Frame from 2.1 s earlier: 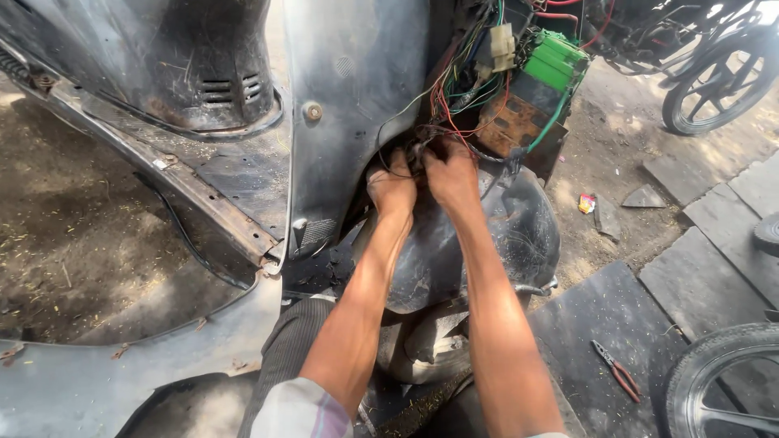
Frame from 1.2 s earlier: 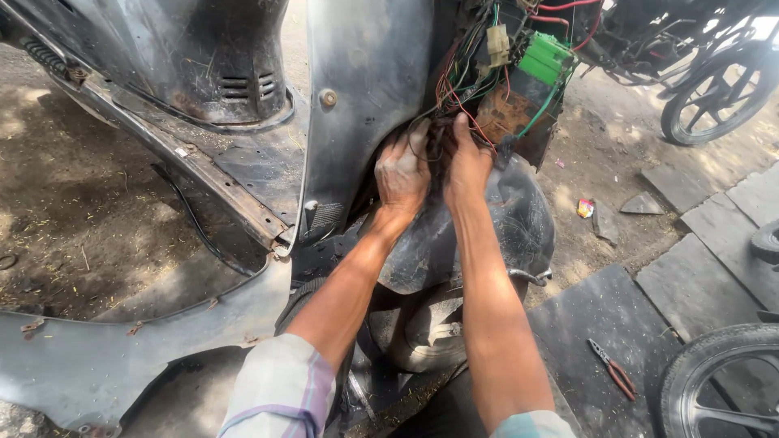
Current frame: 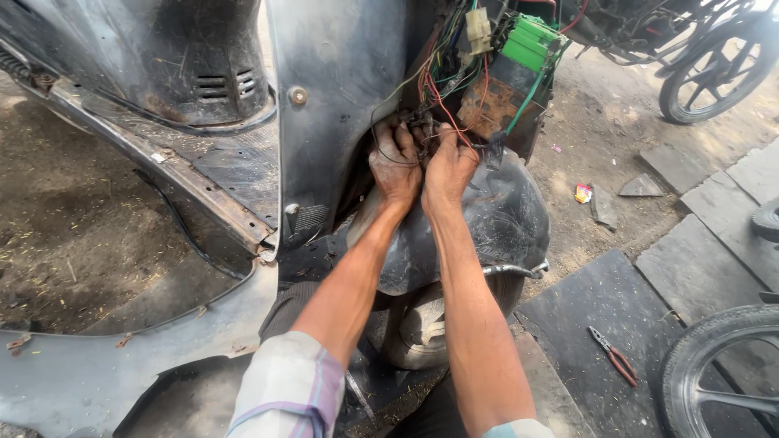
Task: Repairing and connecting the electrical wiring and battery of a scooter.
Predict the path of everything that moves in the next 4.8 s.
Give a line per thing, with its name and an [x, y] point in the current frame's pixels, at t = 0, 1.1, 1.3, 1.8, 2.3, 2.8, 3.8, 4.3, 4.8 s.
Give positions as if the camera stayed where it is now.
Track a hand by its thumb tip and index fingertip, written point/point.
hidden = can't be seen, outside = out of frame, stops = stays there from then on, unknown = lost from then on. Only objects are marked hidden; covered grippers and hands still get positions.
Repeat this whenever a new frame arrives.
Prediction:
left hand: [402, 123]/[397, 118] [413, 105]/[426, 122] [408, 101]/[422, 121] [411, 111]/[418, 128] [410, 115]/[415, 134] [412, 119]/[415, 142] [410, 118]/[418, 115] [409, 104]/[413, 112] [401, 99]/[410, 109]
right hand: [447, 125]/[439, 123] [451, 126]/[442, 135] [440, 119]/[428, 137] [417, 138]/[422, 152] [422, 157]/[417, 171] [414, 194]/[413, 208] [399, 134]/[414, 131] [411, 125]/[410, 128] [403, 130]/[425, 102]

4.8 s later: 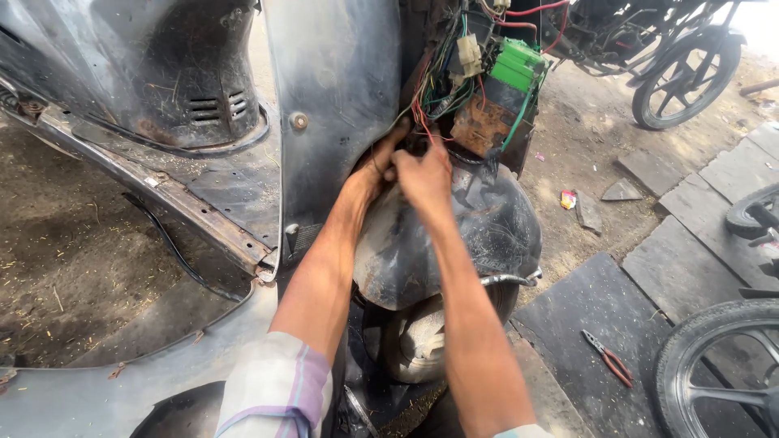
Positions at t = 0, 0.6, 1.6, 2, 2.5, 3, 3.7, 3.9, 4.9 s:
bundle of coloured wires: [422, 103] [425, 108] [424, 109] [424, 111] [435, 115] stops
left hand: [400, 124]/[408, 132] [403, 121]/[413, 129] [394, 155]/[401, 171] [368, 152]/[375, 186] [398, 167]/[395, 154] [416, 141]/[423, 143] [408, 132]/[412, 136] [404, 135]/[420, 140] [415, 138]/[422, 155]
right hand: [404, 153]/[423, 126] [416, 161]/[433, 116] [409, 146]/[403, 155] [409, 157]/[412, 160] [428, 162]/[431, 161] [430, 164]/[432, 169] [423, 187]/[429, 191] [423, 183]/[428, 187] [428, 158]/[428, 151]

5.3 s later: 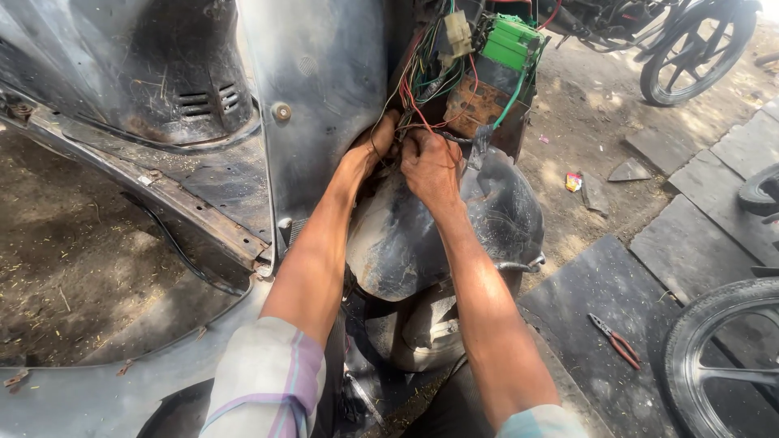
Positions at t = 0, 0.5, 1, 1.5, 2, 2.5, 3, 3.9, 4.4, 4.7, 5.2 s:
left hand: [394, 113]/[401, 133] [390, 124]/[395, 117] [389, 119]/[389, 116] [389, 110]/[385, 111] [387, 115]/[391, 129] [396, 123]/[403, 132] [380, 124]/[394, 117] [391, 128]/[400, 127] [391, 128]/[390, 115] [395, 138]/[386, 122] [398, 132]/[396, 126]
right hand: [410, 139]/[408, 141] [410, 163]/[413, 156] [419, 149]/[422, 132] [425, 139]/[418, 123] [405, 138]/[408, 132] [412, 145]/[414, 136] [408, 153]/[411, 154] [418, 179]/[425, 185] [400, 363]/[401, 354] [396, 305]/[408, 291] [396, 202]/[389, 166]

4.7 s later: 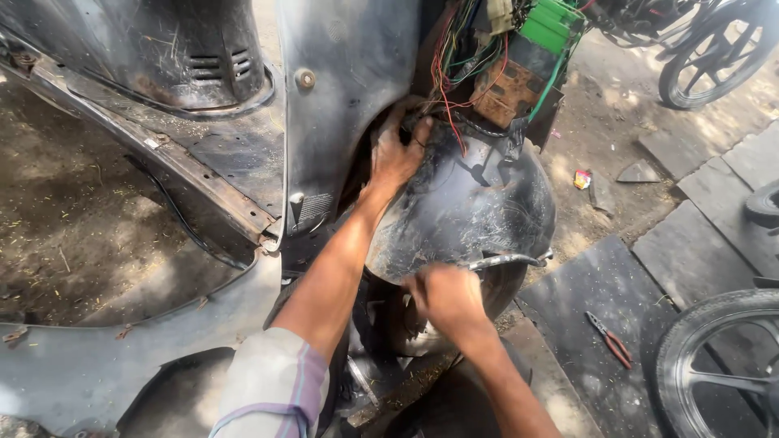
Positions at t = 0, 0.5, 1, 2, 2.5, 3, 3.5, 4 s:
bundle of coloured wires: [448, 73] [451, 79] [447, 74] [447, 82] [454, 82] [445, 90] [447, 84] [453, 77]
left hand: [428, 118]/[421, 101] [433, 113]/[430, 106] [424, 100]/[428, 106] [421, 106]/[422, 104] [420, 108]/[411, 114] [396, 132]/[397, 137] [397, 135]/[398, 143] [420, 120]/[417, 102]
right hand: [406, 292]/[419, 278] [425, 185]/[424, 146] [448, 141]/[445, 114] [446, 145]/[442, 130] [450, 145]/[445, 128] [449, 147]/[442, 133] [450, 146]/[443, 131] [452, 140]/[448, 127]

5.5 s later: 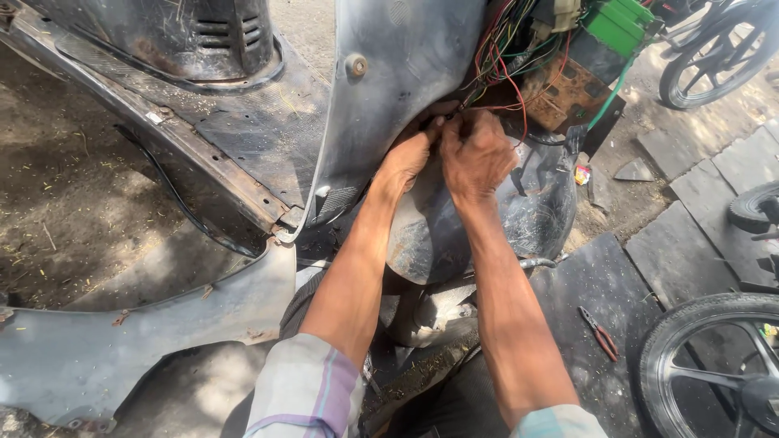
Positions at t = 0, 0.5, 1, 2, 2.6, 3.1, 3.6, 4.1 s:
bundle of coloured wires: [487, 71] [490, 67] [492, 70] [488, 75] [484, 57] [484, 60] [476, 47] [475, 61]
left hand: [443, 119]/[456, 109] [442, 119]/[449, 105] [442, 122]/[448, 111] [447, 98]/[460, 111] [442, 82]/[453, 107] [427, 89]/[437, 92] [428, 87]/[424, 88] [429, 90]/[438, 107]
right hand: [457, 114]/[464, 118] [457, 116]/[468, 120] [448, 129]/[454, 135] [464, 126]/[461, 111] [452, 112]/[469, 113] [454, 124]/[455, 125] [458, 123]/[461, 117] [452, 107]/[449, 102]

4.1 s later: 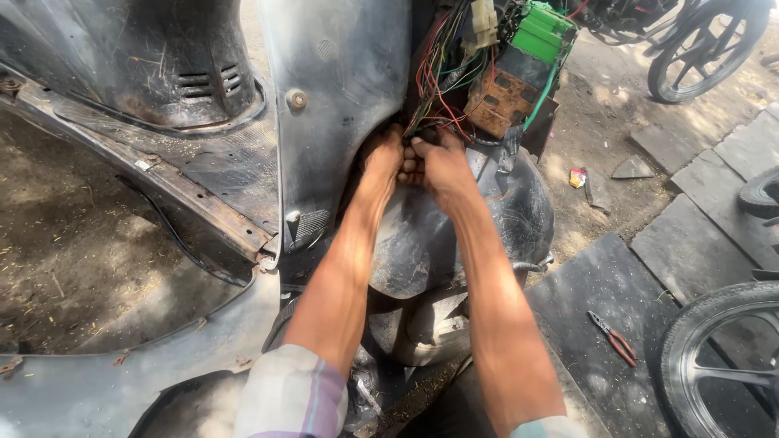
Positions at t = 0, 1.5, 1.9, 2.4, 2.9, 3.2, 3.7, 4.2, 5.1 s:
bundle of coloured wires: [431, 92] [432, 101] [440, 98] [434, 95] [431, 105] [423, 112] [420, 113] [421, 114] [418, 108]
left hand: [396, 124]/[407, 138] [412, 122]/[418, 121] [412, 133]/[408, 128] [399, 141]/[386, 138] [397, 136]/[394, 131] [385, 132]/[390, 127] [388, 133]/[396, 145] [388, 133]/[387, 134] [392, 152]/[391, 137]
right hand: [416, 138]/[413, 133] [428, 147]/[426, 146] [424, 153]/[428, 144] [408, 162]/[398, 156] [413, 154]/[411, 138] [405, 160]/[407, 132] [422, 163]/[405, 151] [418, 171]/[420, 168] [384, 176]/[386, 173]

